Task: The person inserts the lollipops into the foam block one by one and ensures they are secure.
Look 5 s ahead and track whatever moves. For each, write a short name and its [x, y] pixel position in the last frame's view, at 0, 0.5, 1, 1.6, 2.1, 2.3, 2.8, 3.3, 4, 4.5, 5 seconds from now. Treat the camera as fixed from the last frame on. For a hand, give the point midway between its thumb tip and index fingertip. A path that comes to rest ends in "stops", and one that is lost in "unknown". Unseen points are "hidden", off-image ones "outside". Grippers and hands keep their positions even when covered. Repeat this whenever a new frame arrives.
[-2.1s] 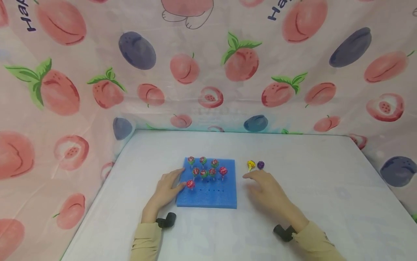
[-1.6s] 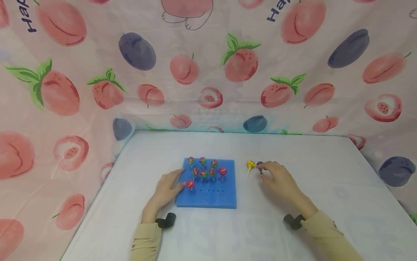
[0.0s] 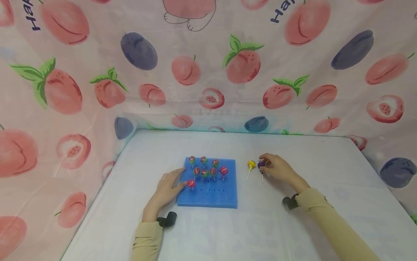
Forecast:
purple lollipop: [261, 165] [262, 165] [263, 165] [263, 165] [264, 168] [264, 170] [259, 175] [252, 180] [238, 179] [225, 177] [215, 178]
right hand: [260, 164] [260, 165] [261, 165] [262, 164] [262, 168] [263, 169] [259, 175] [251, 180] [236, 179] [224, 177] [213, 178]

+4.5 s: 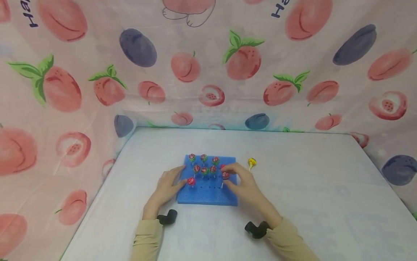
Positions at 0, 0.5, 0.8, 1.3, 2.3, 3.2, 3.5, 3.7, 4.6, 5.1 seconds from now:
purple lollipop: [225, 175] [215, 176] [209, 177] [204, 179] [202, 181] stops
right hand: [224, 175] [213, 176] [207, 177] [201, 180] [201, 182] [202, 182] [203, 182] [206, 183] [228, 185] [243, 183]

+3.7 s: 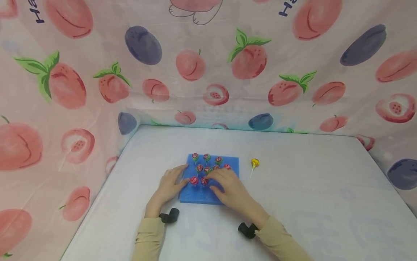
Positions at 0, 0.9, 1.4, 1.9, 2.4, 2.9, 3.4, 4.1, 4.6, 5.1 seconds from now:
right hand: [209, 183] [231, 185] [246, 183] [257, 177] [262, 168] [261, 161] [255, 161] [256, 162] [258, 161] [260, 162]

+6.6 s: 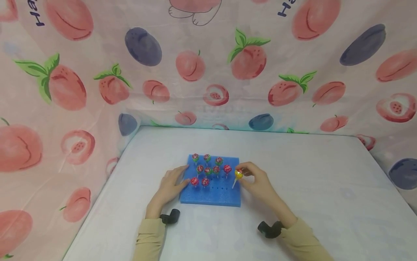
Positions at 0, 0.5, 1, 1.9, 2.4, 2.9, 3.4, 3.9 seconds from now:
yellow lollipop: [238, 175] [229, 178] [224, 179] [221, 180] [220, 180] [219, 181] [219, 182] hidden
right hand: [238, 173] [229, 177] [224, 178] [221, 180] [219, 180] stops

